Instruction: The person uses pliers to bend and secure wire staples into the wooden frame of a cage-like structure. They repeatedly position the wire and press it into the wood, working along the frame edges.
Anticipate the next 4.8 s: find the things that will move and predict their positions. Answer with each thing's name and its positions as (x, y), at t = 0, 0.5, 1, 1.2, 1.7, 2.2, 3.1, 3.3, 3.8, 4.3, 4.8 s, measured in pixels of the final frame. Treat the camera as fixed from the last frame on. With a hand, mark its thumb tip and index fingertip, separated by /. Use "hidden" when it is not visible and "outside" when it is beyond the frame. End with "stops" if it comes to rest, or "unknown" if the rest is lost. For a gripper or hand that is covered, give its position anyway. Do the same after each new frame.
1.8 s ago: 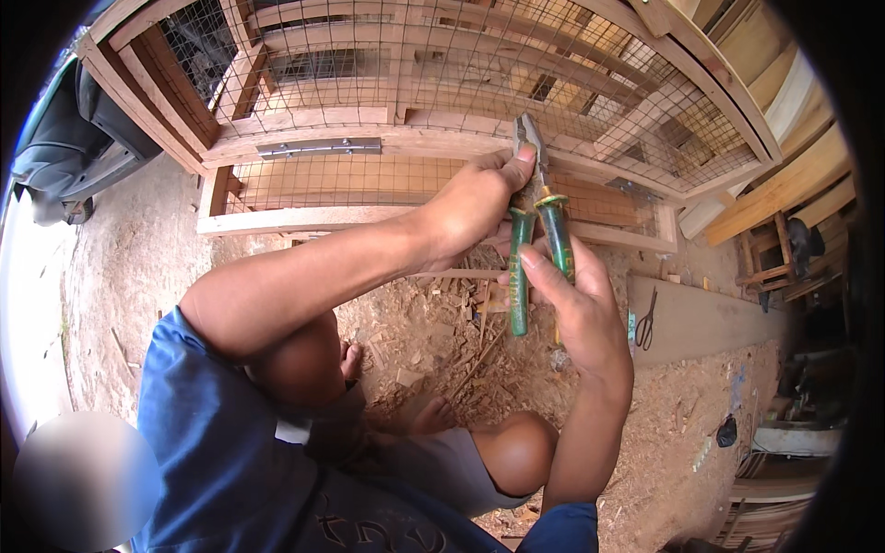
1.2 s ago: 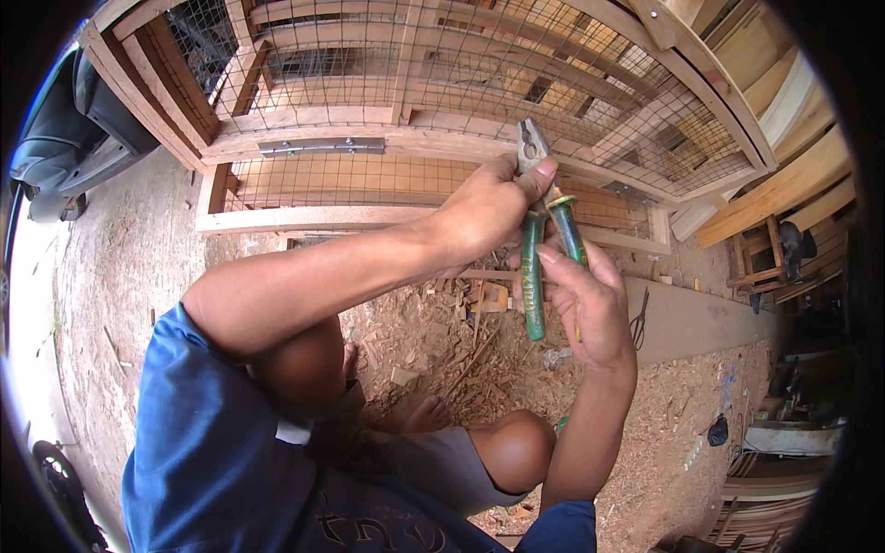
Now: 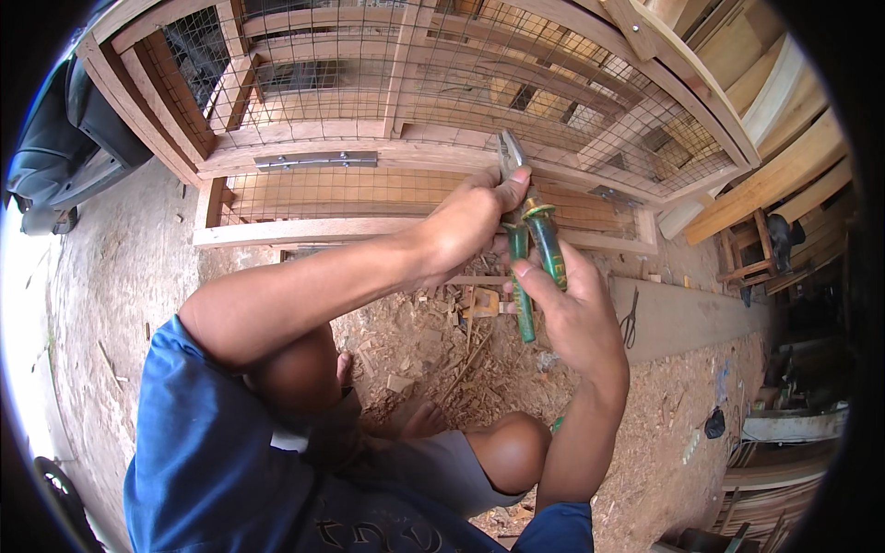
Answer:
green-handled pliers: (528, 221) (516, 212) (491, 198) (495, 199) (510, 249) (514, 231) (518, 226) (520, 227) (518, 225) (514, 238) (508, 225)
left hand: (521, 168)/(532, 191) (506, 158)/(529, 187) (487, 151)/(509, 178) (496, 154)/(515, 179) (514, 209)/(516, 228) (525, 199)/(518, 211) (531, 199)/(517, 205) (535, 200)/(522, 207) (532, 195)/(517, 196) (533, 210)/(518, 209) (525, 198)/(507, 191)
right hand: (517, 266)/(510, 256) (493, 260)/(506, 262) (469, 256)/(472, 248) (476, 252)/(477, 239) (506, 296)/(482, 278) (523, 273)/(486, 259) (542, 268)/(495, 235) (544, 268)/(494, 235) (542, 263)/(483, 253) (519, 275)/(491, 264) (520, 253)/(485, 245)

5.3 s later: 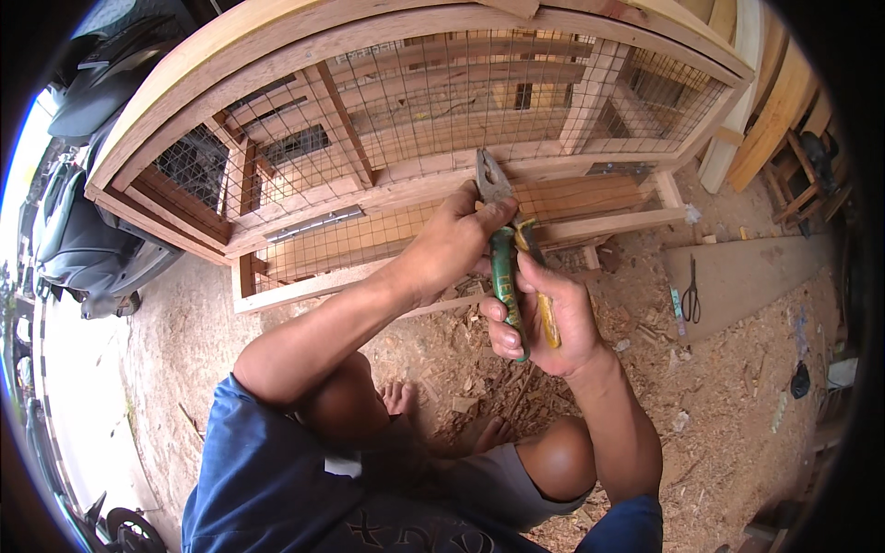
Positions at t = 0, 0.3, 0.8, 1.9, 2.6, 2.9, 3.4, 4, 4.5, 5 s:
green-handled pliers: (510, 232) (509, 236) (514, 263) (514, 254) (496, 229) (490, 231) (500, 230) (495, 227) (521, 260) (520, 227)
left hand: (513, 199)/(503, 192) (514, 207)/(510, 205) (516, 227)/(517, 234) (508, 205)/(526, 226) (488, 193)/(504, 211) (480, 197)/(496, 211) (493, 195)/(511, 215) (476, 192)/(504, 202) (519, 217)/(526, 232) (510, 185)/(534, 209)
right hand: (530, 251)/(477, 265) (530, 261)/(485, 270) (517, 315)/(516, 333) (514, 283)/(516, 272) (493, 249)/(498, 241) (488, 260)/(492, 253) (498, 259)/(503, 251) (496, 255)/(511, 238) (519, 293)/(519, 271) (529, 258)/(530, 251)

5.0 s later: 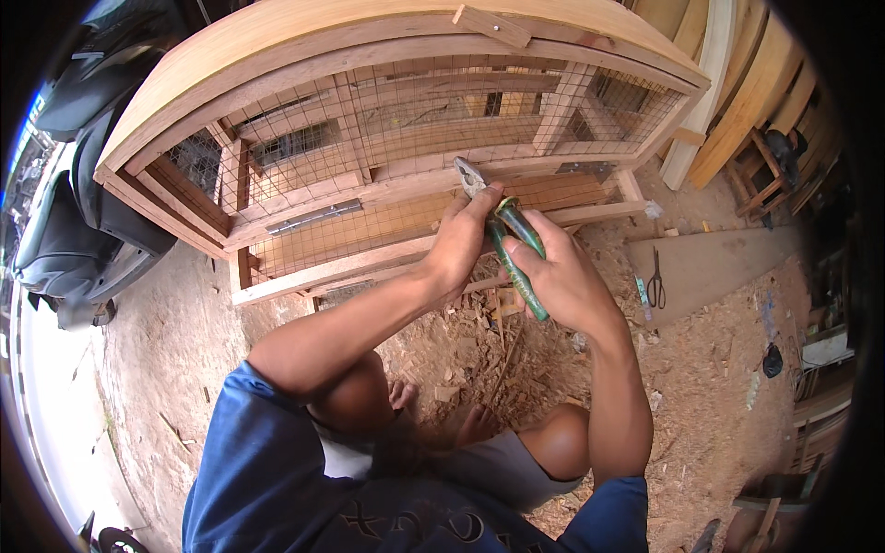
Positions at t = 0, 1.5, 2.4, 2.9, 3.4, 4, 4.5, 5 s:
green-handled pliers: (499, 218) (514, 222) (515, 218) (514, 217) (514, 226) (514, 224) (512, 217) (513, 231)
left hand: (490, 182)/(510, 203) (509, 184)/(521, 204) stops
right hand: (509, 244)/(508, 239) (523, 258)/(509, 221) (531, 236)/(502, 225) (524, 236)/(503, 236) (528, 242)/(488, 235) (524, 246)/(508, 245) (524, 235)/(498, 243) (512, 252)/(499, 259)

